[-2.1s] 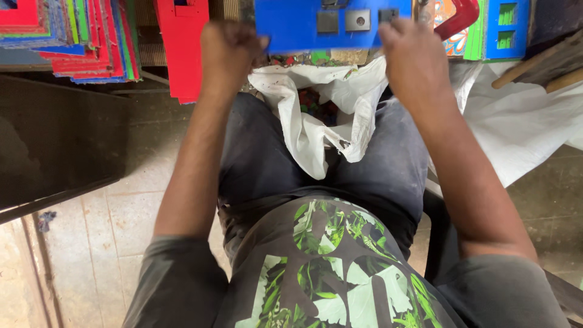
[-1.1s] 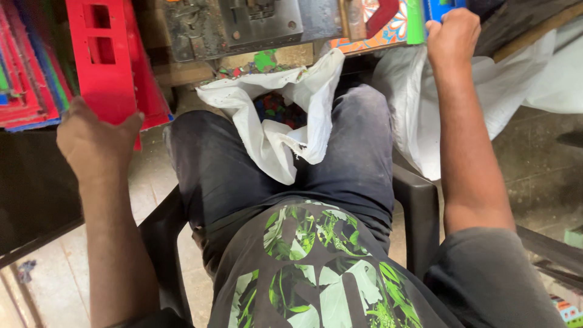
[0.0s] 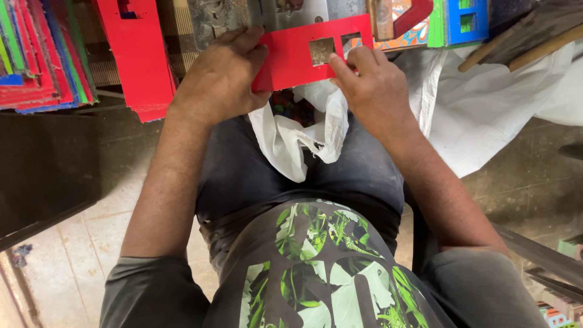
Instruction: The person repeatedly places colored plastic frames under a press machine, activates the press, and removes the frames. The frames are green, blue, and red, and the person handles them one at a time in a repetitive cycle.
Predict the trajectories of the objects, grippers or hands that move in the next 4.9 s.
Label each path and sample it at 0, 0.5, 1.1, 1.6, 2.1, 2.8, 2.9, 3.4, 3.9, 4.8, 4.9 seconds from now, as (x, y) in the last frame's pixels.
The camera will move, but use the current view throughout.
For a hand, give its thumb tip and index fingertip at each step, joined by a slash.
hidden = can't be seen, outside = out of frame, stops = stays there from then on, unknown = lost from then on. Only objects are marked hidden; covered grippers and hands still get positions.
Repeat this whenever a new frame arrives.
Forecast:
red plastic frame: (301, 56) (298, 49) (294, 22) (290, 13) (289, 6) (281, 9) (280, 9) (284, 4) (291, 27) (470, 7) (471, 4)
red plastic frame: (138, 51) (138, 51) (138, 51) (138, 51) (138, 51) (138, 51) (138, 51) (138, 51) (138, 51) (132, 24) (134, 22)
left hand: (261, 89)/(259, 48) (246, 85)/(241, 46) (242, 61)/(232, 35) (238, 34)/(228, 12) (229, 35)/(225, 28) (224, 40)/(222, 21) (222, 41)/(221, 22) (229, 39)/(222, 28) (243, 54)/(230, 38) (173, 89)/(131, 83) (172, 89)/(133, 85)
right hand: (333, 82)/(333, 57) (332, 82)/(335, 58) (336, 49)/(337, 28) (349, 26)/(349, 7) (338, 25)/(339, 22) (347, 30)/(346, 30) (344, 31)/(345, 30) (335, 26)/(340, 23) (345, 46)/(354, 35) (447, 29)/(467, 33) (447, 22)/(469, 25)

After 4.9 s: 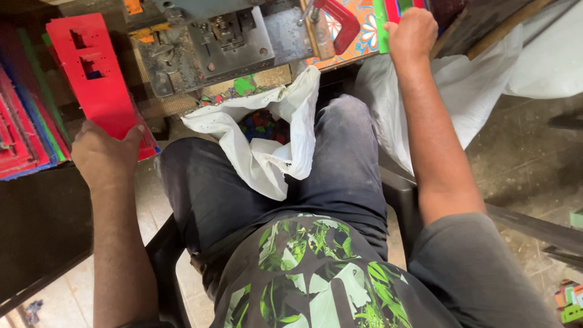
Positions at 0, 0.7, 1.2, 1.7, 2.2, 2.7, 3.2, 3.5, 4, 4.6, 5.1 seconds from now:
red plastic frame: (403, 6) (374, 34) stops
red plastic frame: (96, 80) (248, 112) (251, 82) (243, 73) (237, 57) (233, 48) stops
left hand: (140, 132)/(103, 135) (208, 163)/(193, 123) (211, 123)/(200, 89) (201, 117)/(187, 92) (195, 97)/(179, 82) (189, 74)/(174, 60) (191, 73)/(173, 57) stops
right hand: (388, 26)/(408, 24) (298, 134)/(291, 104) (288, 97)/(281, 79) (286, 94)/(279, 72) (299, 66)/(287, 53) (295, 47)/(283, 34) (294, 47)/(282, 34) (294, 46)/(282, 34) (295, 47)/(283, 32) stops

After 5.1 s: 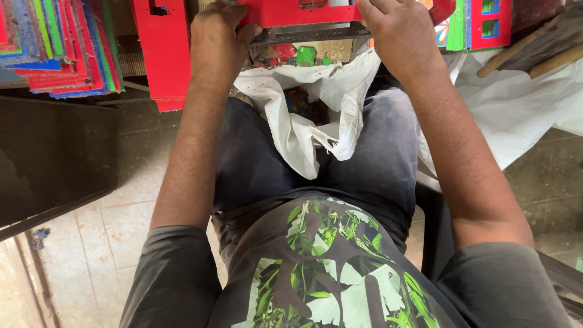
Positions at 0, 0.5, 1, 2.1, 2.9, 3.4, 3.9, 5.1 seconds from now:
red plastic frame: (310, 14) (399, 101) (500, 32) (494, 14) stops
red plastic frame: (165, 46) (185, 40) (158, 28) (321, 52) (319, 38) (315, 20) (312, 15) (316, 12)
left hand: (257, 29)/(242, 10) (218, 77)/(189, 61) (184, 96)/(150, 89) (270, 86)/(270, 44) (258, 71)/(240, 71) (260, 42)/(240, 47) (260, 31)/(239, 33) (261, 30)/(237, 34)
right hand: (374, 21)/(365, 6) (436, 144)/(441, 127) (478, 59)/(486, 62) (353, 77)/(350, 55) (355, 65)/(358, 42) (376, 33)/(362, 15) (376, 21)/(362, 7) (367, 47)/(374, 35)

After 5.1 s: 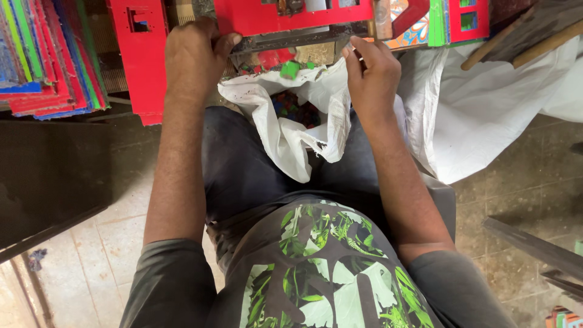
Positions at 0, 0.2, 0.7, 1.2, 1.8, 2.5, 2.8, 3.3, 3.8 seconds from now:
red plastic frame: (293, 15) (293, 16) (287, 17) (301, 31) (474, 37) (477, 18) stops
red plastic frame: (144, 55) (144, 55) (144, 55) (144, 55) (141, 41) (274, 87) (301, 61) (300, 45) (301, 37)
left hand: (239, 36)/(215, 41) (239, 35)/(215, 40) (237, 36)/(215, 39) (246, 76)/(223, 76) (172, 99)/(132, 93) (227, 132)/(220, 87) (249, 97)/(246, 60) (249, 85)/(242, 45) (243, 77)/(233, 57)
right hand: (346, 48)/(352, 36) (342, 41)/(353, 19) (349, 22)/(349, 12) (359, 51)/(362, 46) (463, 91)/(474, 93) (344, 114)/(348, 83) (335, 80)/(333, 57) (333, 72)/(333, 49) (343, 62)/(337, 41)

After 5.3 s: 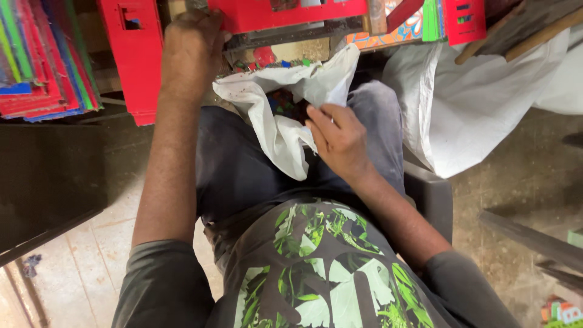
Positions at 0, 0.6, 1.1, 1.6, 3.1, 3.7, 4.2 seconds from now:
red plastic frame: (287, 14) (285, 15) (283, 7) (281, 12) outside (467, 8) (467, 8)
red plastic frame: (137, 55) (137, 55) (137, 55) (137, 55) (165, 99) (299, 55) (295, 35)
left hand: (226, 34)/(221, 13) (221, 34)/(215, 11) (226, 34)/(217, 11) (227, 35)/(218, 12) (152, 164)/(113, 120) (251, 97)/(250, 45) (246, 79)/(233, 34)
right hand: (309, 123)/(311, 108) (318, 80)/(315, 72) (338, 29)/(332, 7) (349, 21)/(329, 6) outside (323, 84)/(326, 56) (321, 68)/(326, 44)

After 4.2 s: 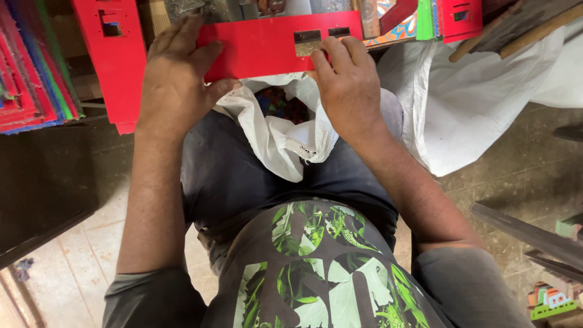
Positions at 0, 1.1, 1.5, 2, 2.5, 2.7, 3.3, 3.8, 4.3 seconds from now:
red plastic frame: (281, 46) (266, 18) (266, 17) (267, 18) (268, 20) (269, 19) (266, 16) (275, 17) (381, 106)
red plastic frame: (117, 60) (117, 60) (117, 60) (117, 60) (117, 60) (117, 60) (117, 60) (117, 60) (112, 36)
left hand: (233, 88)/(217, 43) (215, 45)/(202, 22) (215, 43)/(200, 16) (216, 40)/(199, 16) (217, 39)/(198, 16) (215, 41)/(198, 16) (214, 40)/(196, 12) (219, 35)/(198, 5) (157, 84)/(104, 74)
right hand: (311, 76)/(315, 52) (334, 26)/(326, 13) (338, 24)/(327, 9) (335, 21)/(324, 8) (333, 22)/(324, 10) (331, 26)/(324, 9) (338, 29)/(326, 2) (342, 21)/(324, 9) (422, 145)/(420, 123)

